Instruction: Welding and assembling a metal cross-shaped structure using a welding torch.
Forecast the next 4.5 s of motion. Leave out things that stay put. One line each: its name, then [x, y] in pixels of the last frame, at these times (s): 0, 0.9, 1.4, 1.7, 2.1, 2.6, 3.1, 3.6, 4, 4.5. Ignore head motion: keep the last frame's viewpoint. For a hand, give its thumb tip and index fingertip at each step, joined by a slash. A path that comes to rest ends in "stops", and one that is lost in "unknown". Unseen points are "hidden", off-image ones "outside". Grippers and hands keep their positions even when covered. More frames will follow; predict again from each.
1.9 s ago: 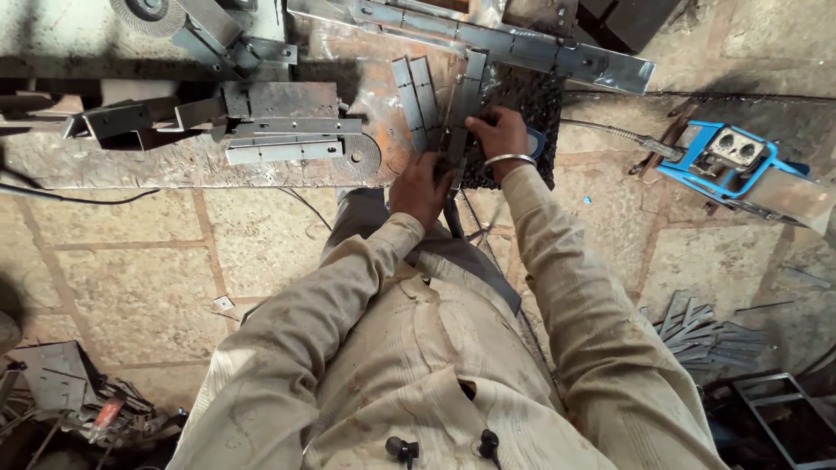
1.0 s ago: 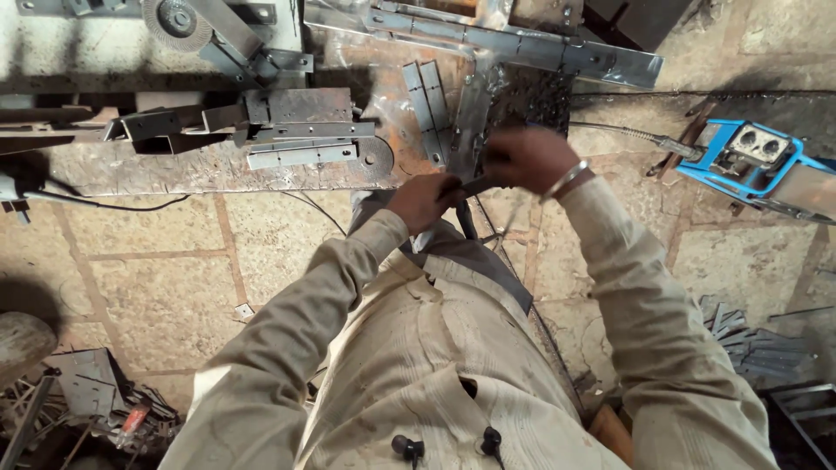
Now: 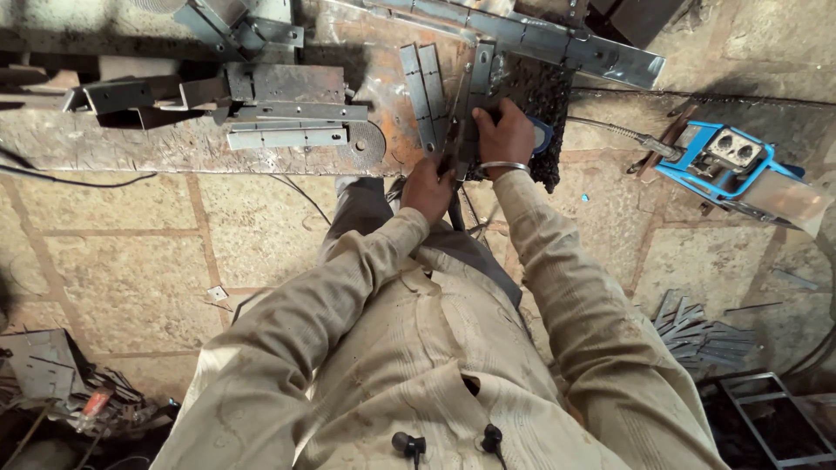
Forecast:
flat grey metal strip with holes: [475, 102] [473, 94] [472, 96] [505, 108] stops
left hand: [452, 169]/[447, 151] [469, 154]/[445, 143] [470, 153]/[443, 144] [465, 168]/[434, 161] [399, 206]/[383, 207] [394, 197]/[382, 192] [373, 186]/[362, 183] [370, 187]/[360, 181] [352, 174]/[343, 168] [345, 171]/[335, 168]
right hand: [474, 110]/[493, 114] [476, 110]/[487, 113] [475, 109]/[488, 110] [481, 120]/[494, 124] [477, 152]/[483, 151] [480, 151]/[485, 151] [495, 149]/[500, 152] [485, 153]/[498, 160] stops

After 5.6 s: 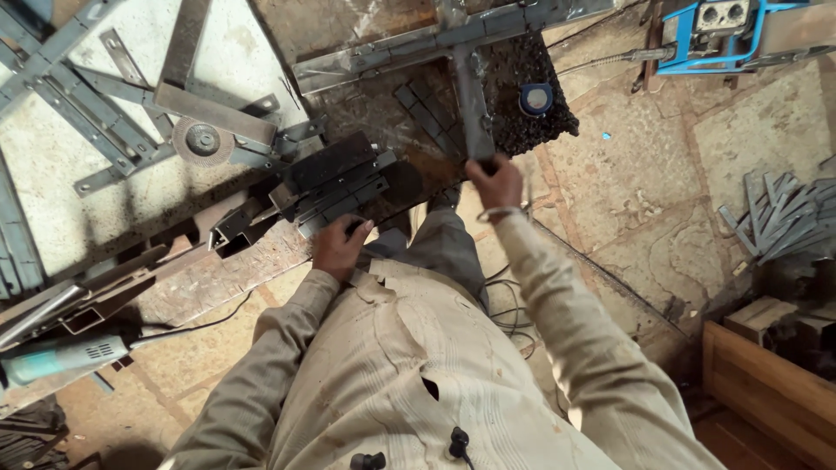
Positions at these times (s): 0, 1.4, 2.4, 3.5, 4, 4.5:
flat grey metal strip with holes: [473, 107] [316, 159] stops
blue tape measure: [536, 99] [446, 204] [496, 99] [492, 95] stops
left hand: [371, 222]/[364, 225] [380, 224]/[385, 224] [353, 134]/[357, 133] [362, 136]/[361, 136] stops
right hand: [470, 163]/[478, 164] [432, 211]/[431, 195] [459, 114]/[470, 110] [452, 115]/[460, 110] stops

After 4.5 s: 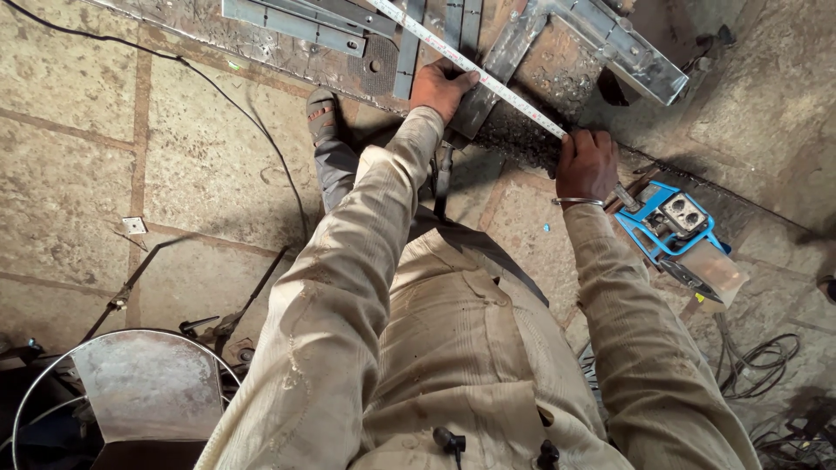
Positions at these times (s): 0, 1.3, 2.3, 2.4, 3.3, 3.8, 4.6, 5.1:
blue tape measure: [580, 146] [578, 145] [576, 146] [576, 145] [601, 130] stops
left hand: [477, 74]/[472, 73] [478, 75]/[474, 72] [478, 75]/[473, 72] [477, 75]/[472, 73] [517, 39]/[509, 35] stops
right hand: [566, 136]/[573, 139] [567, 135]/[575, 140] [565, 137]/[574, 142] [565, 136]/[573, 141] [598, 109]/[605, 109] stops

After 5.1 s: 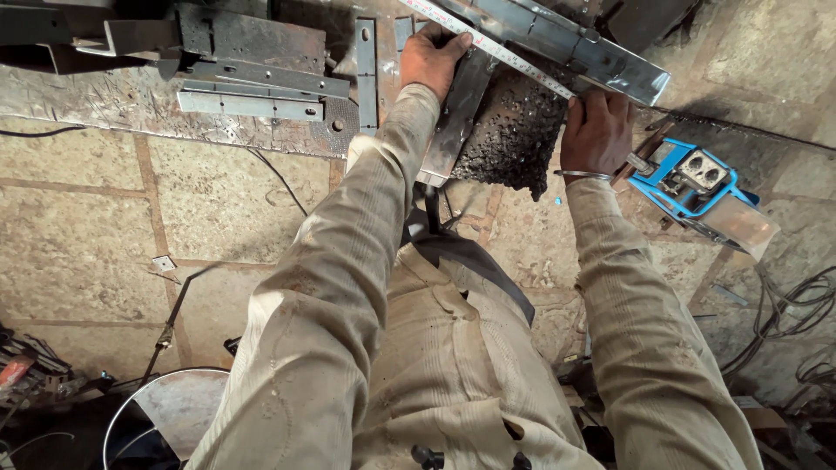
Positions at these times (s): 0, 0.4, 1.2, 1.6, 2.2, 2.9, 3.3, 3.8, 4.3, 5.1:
blue tape measure: [589, 108] [534, 167] [531, 147] [530, 136] stops
left hand: [469, 38]/[462, 35] [495, 166]/[491, 154] [364, 255]/[360, 246] [333, 241]/[335, 241] [281, 173]/[284, 179] [227, 150]/[231, 154] [239, 149]/[240, 141] [240, 148]/[241, 144] [234, 148]/[235, 141] [211, 138]/[213, 135]
right hand: [573, 99]/[584, 99] [529, 160]/[532, 165] [488, 167]/[510, 141] [436, 172]/[456, 135] [448, 149]/[463, 128] [474, 111]/[489, 124] [466, 124]/[487, 126] [468, 120]/[487, 126] [359, 143]/[381, 134] [361, 141]/[386, 135]

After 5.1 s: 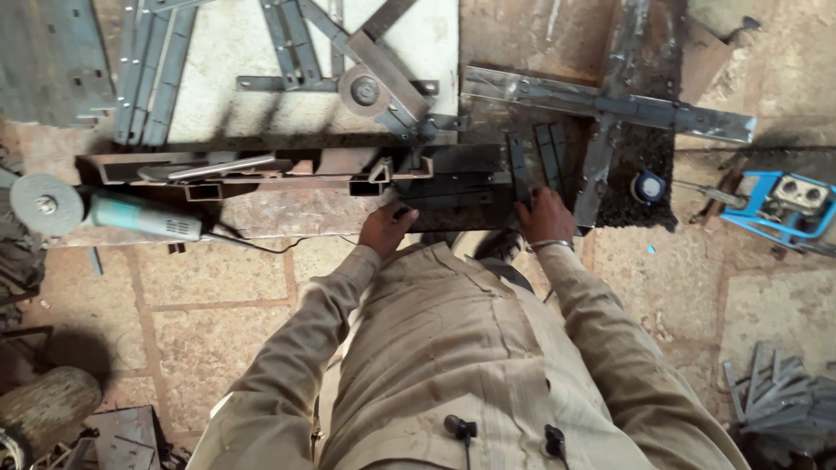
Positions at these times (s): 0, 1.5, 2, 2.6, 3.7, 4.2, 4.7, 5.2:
left hand: [416, 212]/[409, 213] [349, 218]/[344, 218] [351, 216]/[346, 216] [355, 212]/[350, 215] stops
right hand: [517, 203]/[535, 197] [555, 202]/[594, 176] [552, 210]/[585, 177] [555, 213]/[587, 181] [554, 224]/[582, 195] stops

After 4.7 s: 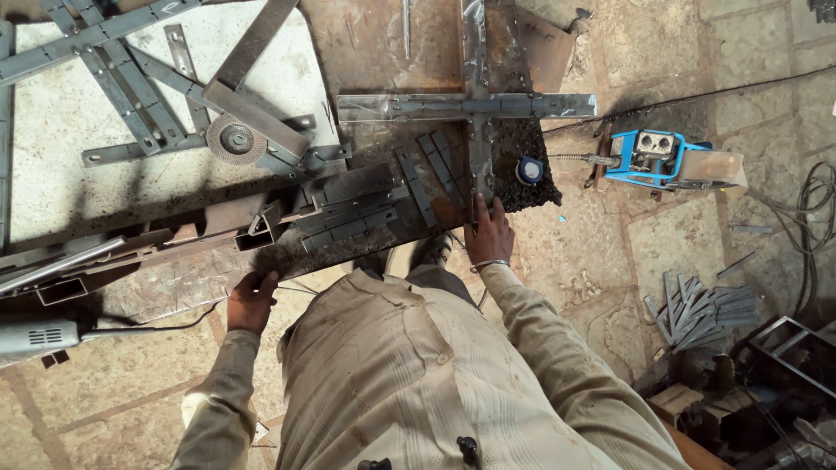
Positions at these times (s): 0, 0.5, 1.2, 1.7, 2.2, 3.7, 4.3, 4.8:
flat grey metal strip with holes: [417, 188] [417, 188] [417, 188] [417, 188] [417, 188] [417, 188] [477, 206] [534, 211]
left hand: [275, 274]/[270, 276] [274, 275]/[268, 273] [276, 279]/[270, 278] [285, 271]/[272, 271] [211, 286]/[208, 285] [298, 294]/[291, 293] [403, 250]/[387, 240] [505, 224]/[498, 230]
right hand: [467, 225]/[481, 194] [467, 226]/[483, 194] [469, 225]/[483, 193] [483, 218]/[496, 187] [482, 214]/[495, 180] [430, 181]/[445, 170] [470, 202]/[461, 196] [539, 185]/[531, 179]

